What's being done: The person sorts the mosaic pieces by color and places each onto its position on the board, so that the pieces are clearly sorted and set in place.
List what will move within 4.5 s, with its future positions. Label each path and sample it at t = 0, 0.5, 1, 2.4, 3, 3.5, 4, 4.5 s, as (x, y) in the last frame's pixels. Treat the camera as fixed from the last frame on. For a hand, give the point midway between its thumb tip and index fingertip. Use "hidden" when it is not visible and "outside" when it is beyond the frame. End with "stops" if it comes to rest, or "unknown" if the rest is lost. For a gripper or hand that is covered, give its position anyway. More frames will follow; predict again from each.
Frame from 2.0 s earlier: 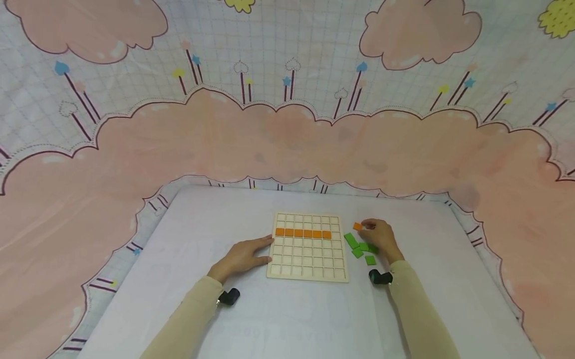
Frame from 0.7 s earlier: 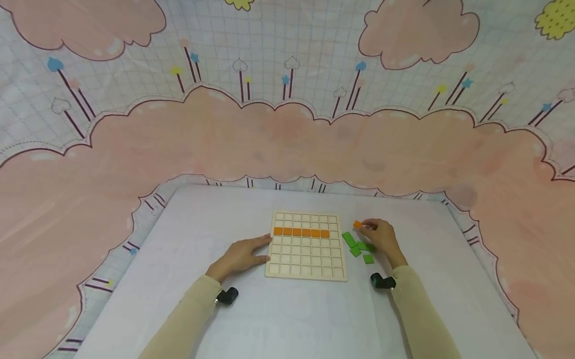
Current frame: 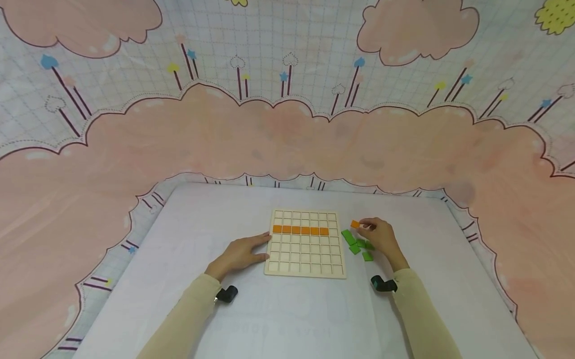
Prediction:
orange square tile: (355, 224) (348, 227) (340, 230) (333, 231) stops
right hand: (353, 226) (345, 228) (337, 231) (330, 232) (333, 231) (350, 232) (367, 240) (367, 247)

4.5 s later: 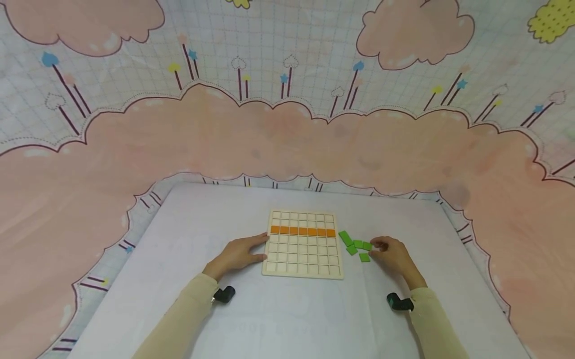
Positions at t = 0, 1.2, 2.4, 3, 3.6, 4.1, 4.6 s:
green square tile: (367, 246) (357, 241) (328, 233) (309, 235) (294, 237) (286, 238) (278, 237)
right hand: (365, 248) (355, 242) (324, 235) (306, 237) (291, 239) (282, 240) (276, 238)

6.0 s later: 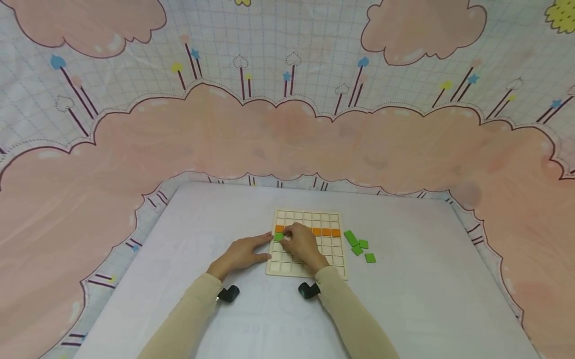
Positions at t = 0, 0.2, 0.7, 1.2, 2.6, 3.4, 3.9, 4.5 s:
right hand: (276, 237) (276, 237) (277, 237) (278, 237) (307, 236) (336, 242) (353, 245) (368, 250)

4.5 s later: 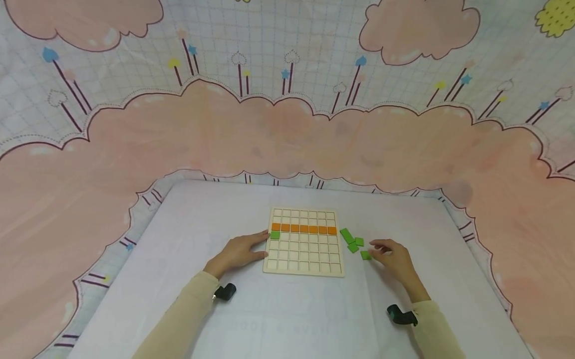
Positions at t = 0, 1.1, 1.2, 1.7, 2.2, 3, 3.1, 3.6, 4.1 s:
green square tile: (366, 255) (366, 255) (366, 256) (366, 257) (365, 255) (359, 248) (357, 247) (346, 240) (333, 236)
right hand: (364, 247) (362, 256) (362, 256) (363, 256) (363, 256) (356, 248) (354, 247) (342, 242) (329, 238)

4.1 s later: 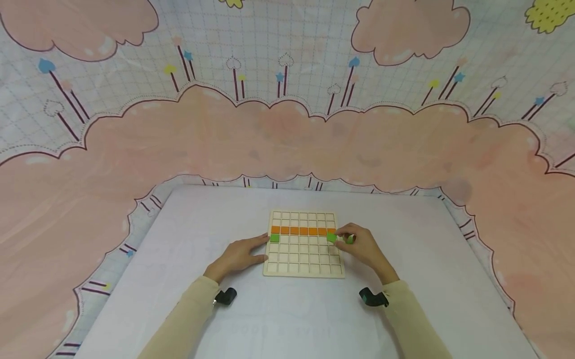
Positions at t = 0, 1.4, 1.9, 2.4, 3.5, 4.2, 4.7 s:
green square tile: (332, 237) (295, 237) (290, 235) (285, 238) stops
right hand: (328, 239) (291, 238) (285, 236) (282, 237) (282, 237) (286, 231) (297, 231)

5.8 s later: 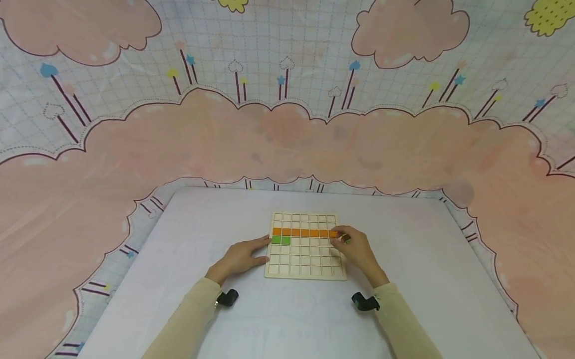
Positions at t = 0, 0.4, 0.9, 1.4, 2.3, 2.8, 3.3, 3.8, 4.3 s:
green square tile: hidden hidden hidden (361, 243) (360, 244) (359, 243) (354, 240) (345, 236) (334, 236)
right hand: (325, 236) (338, 237) (351, 240) (358, 244) (358, 245) (358, 244) (351, 241) (343, 238) (331, 237)

